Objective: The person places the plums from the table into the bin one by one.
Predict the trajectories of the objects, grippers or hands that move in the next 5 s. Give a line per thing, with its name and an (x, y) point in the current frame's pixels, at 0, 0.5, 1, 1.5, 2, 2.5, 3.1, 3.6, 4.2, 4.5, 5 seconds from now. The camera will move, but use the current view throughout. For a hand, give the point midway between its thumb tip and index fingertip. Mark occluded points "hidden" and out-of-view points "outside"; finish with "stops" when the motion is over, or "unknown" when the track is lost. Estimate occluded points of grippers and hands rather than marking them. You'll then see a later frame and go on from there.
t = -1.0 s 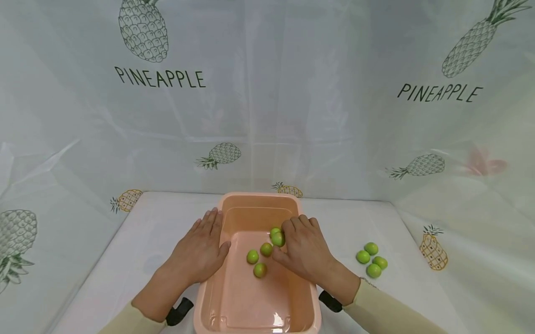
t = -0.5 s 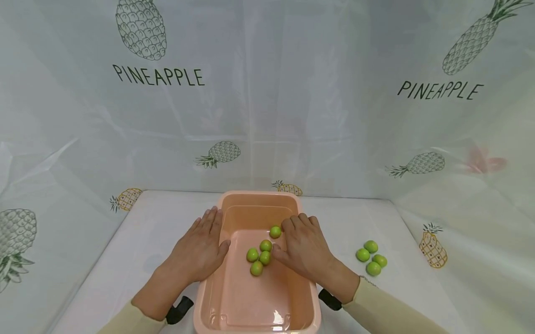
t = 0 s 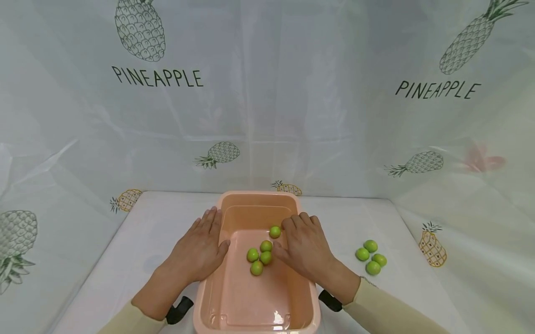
green plum: (362, 254) (362, 254) (362, 254) (362, 254) (360, 255) (355, 253) (323, 218) (280, 217) (268, 216) (256, 240) (256, 240)
right hand: (283, 240) (302, 226) (352, 228) (369, 252) (370, 258) (365, 257) (333, 223) (283, 223) (273, 218) (272, 215) (277, 215)

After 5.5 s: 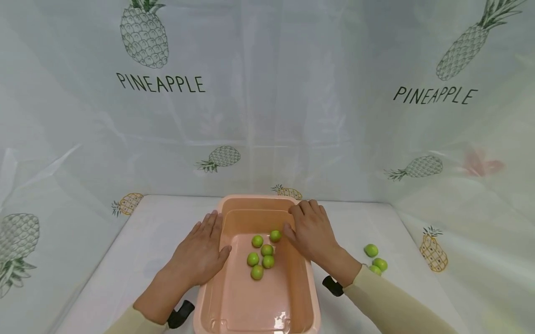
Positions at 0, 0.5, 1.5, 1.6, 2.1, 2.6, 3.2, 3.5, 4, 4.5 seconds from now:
green plum: (374, 270) (374, 270) (374, 270) (374, 270) (369, 269) (353, 257) (346, 247) (341, 243) (333, 232) (303, 220)
right hand: (292, 220) (336, 228) (384, 278) (384, 277) (380, 272) (362, 260) (356, 252) (351, 247) (343, 236) (311, 224)

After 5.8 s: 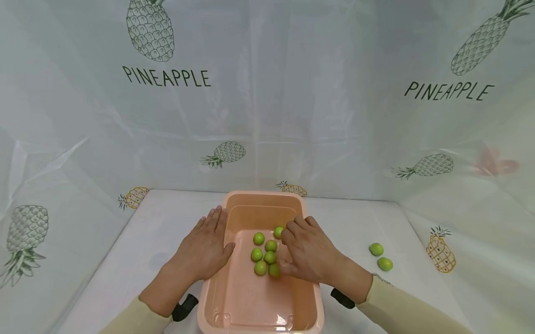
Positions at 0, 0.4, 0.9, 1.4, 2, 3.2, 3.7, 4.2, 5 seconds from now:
green plum: (376, 249) (376, 249) (376, 249) (376, 249) (376, 249) (367, 243) (358, 235) (337, 218) (283, 211)
right hand: (286, 253) (286, 247) (336, 231) (392, 242) (387, 256) (375, 251) (366, 241) (347, 224) (289, 217)

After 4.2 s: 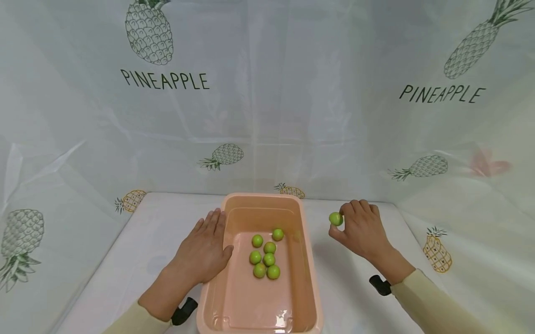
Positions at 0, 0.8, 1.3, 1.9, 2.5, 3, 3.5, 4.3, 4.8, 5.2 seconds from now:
green plum: (336, 219) (282, 213) (275, 213) (253, 236) stops
green plum: (384, 264) (384, 264) (384, 264) (384, 264) (384, 264) hidden hidden (383, 263) (352, 238) (314, 212)
right hand: (345, 225) (288, 218) (280, 217) (278, 214) (288, 211) (340, 219) (383, 254) (392, 269) (362, 243) (321, 217)

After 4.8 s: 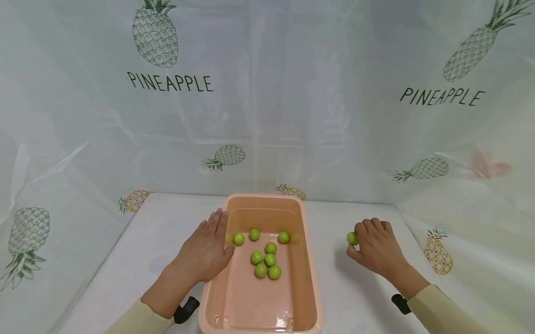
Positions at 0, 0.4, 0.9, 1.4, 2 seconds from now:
green plum: (353, 238) (315, 213) (283, 213) (275, 220) (261, 236)
right hand: (362, 244) (322, 218) (288, 217) (284, 214) unknown

